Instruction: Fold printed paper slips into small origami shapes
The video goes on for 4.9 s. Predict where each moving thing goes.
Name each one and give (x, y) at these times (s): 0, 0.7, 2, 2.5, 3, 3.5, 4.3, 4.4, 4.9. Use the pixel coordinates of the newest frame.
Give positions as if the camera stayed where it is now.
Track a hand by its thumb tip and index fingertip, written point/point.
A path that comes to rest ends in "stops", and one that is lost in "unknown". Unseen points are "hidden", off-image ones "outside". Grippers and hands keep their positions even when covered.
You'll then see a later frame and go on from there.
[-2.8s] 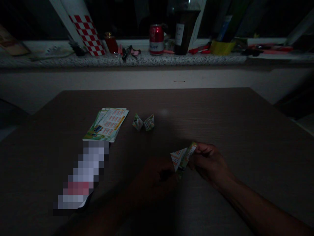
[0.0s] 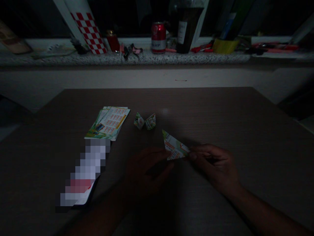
folded printed paper slip: (175, 147) (165, 160) (172, 186) (176, 189) (175, 191) (177, 189) (172, 163) (173, 165) (173, 159)
left hand: (171, 166)/(172, 156) (180, 168)/(174, 171) (177, 175)/(176, 176) (181, 176)/(176, 182) (182, 175)/(178, 184) (181, 171)/(179, 182) (169, 151)/(169, 145) (170, 153)/(171, 146) (171, 159)/(174, 150)
right hand: (189, 156)/(189, 153) (184, 161)/(183, 160) (183, 170)/(183, 172) (182, 179)/(188, 179) (183, 180)/(187, 183) (183, 176)/(186, 178) (177, 159)/(174, 160) (176, 162)/(172, 160) (178, 169)/(170, 154)

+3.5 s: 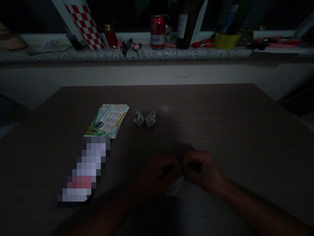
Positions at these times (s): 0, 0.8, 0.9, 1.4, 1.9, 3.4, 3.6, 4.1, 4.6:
folded printed paper slip: (177, 186) (172, 159) (173, 162) (174, 156) (184, 161) (179, 146) (179, 154) (178, 157) (178, 155)
left hand: (182, 168)/(179, 178) (169, 148)/(170, 142) (170, 149)/(171, 143) (172, 156)/(175, 147) (182, 168)/(186, 159) (169, 152)/(166, 140) (169, 161)/(178, 153) (169, 160)/(171, 161) (169, 155)/(163, 158)
right hand: (183, 173)/(186, 175) (178, 155)/(174, 157) (177, 158)/(172, 157) (178, 165)/(170, 151) (184, 163)/(175, 145) (183, 158)/(179, 157) (187, 166)/(183, 164) (188, 162)/(185, 164) (184, 159)/(187, 157)

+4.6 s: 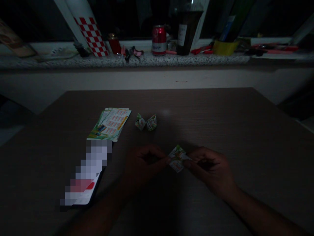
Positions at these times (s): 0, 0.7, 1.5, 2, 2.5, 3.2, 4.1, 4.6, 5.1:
folded printed paper slip: (178, 159) (180, 167) (180, 170) (175, 170) (178, 171) (180, 178) (176, 155) (180, 153) (178, 157)
left hand: (170, 159)/(164, 162) (173, 166)/(171, 164) (175, 162)/(174, 166) (172, 160)/(173, 162) (173, 163)/(173, 163) (177, 168)/(176, 172) (175, 163)/(178, 158) (175, 162)/(171, 148) (174, 164)/(169, 169)
right hand: (184, 162)/(188, 161) (185, 161)/(183, 162) (182, 163)/(180, 162) (178, 166)/(176, 166) (181, 164)/(178, 165) (181, 167)/(178, 170) (185, 161)/(182, 159) (181, 164)/(180, 160) (179, 167)/(181, 170)

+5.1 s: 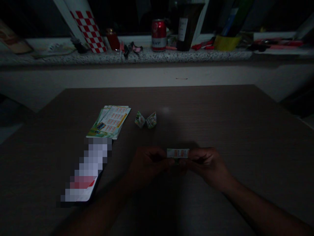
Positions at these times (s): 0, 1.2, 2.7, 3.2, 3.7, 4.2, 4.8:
folded printed paper slip: (178, 155) (177, 164) (177, 153) (178, 158) (178, 163) (176, 158) (179, 156)
left hand: (174, 162)/(168, 166) (175, 158)/(173, 161) (177, 160)/(172, 164) (176, 162)/(173, 166) (176, 161)/(171, 166) (173, 159)/(173, 159) (174, 166)/(178, 153)
right hand: (179, 164)/(181, 168) (180, 157)/(180, 158) (180, 161)/(179, 161) (181, 157)/(180, 157) (180, 161)/(182, 165) (182, 158)/(178, 159) (186, 163)/(183, 154)

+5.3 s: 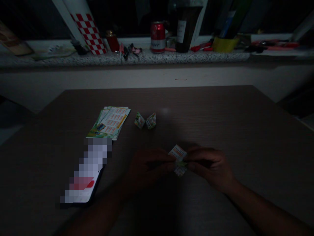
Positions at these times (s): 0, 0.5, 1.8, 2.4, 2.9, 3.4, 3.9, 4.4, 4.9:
folded printed paper slip: (179, 161) (177, 157) (180, 161) (176, 159) (175, 158) (178, 171) (180, 162) (178, 152) (179, 155)
left hand: (173, 166)/(178, 163) (170, 157)/(172, 159) (176, 162)/(168, 160) (175, 162)/(159, 160) (170, 158)/(157, 157) (181, 168)/(178, 159) (170, 166)/(173, 163) (171, 161)/(173, 159) (173, 158)/(169, 165)
right hand: (186, 167)/(184, 162) (186, 157)/(183, 159) (183, 162)/(204, 161) (180, 160)/(195, 161) (182, 160)/(184, 148) (182, 165)/(177, 161) (186, 158)/(185, 157) (186, 157)/(188, 158) (186, 156)/(191, 163)

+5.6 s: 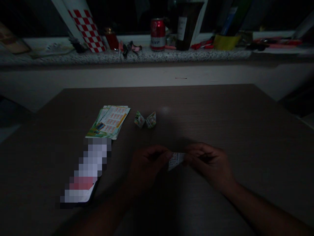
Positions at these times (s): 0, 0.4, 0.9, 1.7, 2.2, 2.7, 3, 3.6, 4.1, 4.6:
folded printed paper slip: (175, 160) (177, 162) (179, 163) (183, 162) (179, 163) (176, 163) (178, 163) (175, 163) (182, 167) (183, 167)
left hand: (172, 154)/(173, 157) (173, 157)/(173, 161) (176, 156)/(175, 161) (177, 155)/(176, 159) (176, 155)/(174, 161) (175, 155)/(172, 161) (177, 157)/(173, 161) (175, 155)/(172, 158) (176, 158)/(175, 164) (178, 157)/(178, 157)
right hand: (184, 157)/(184, 154) (186, 155)/(186, 164) (185, 161)/(190, 173) (176, 174)/(191, 189) (177, 174)/(182, 180) (179, 169)/(180, 173) (178, 168)/(178, 169) (177, 169)/(177, 170) (183, 166)/(179, 158) (184, 163)/(180, 160)

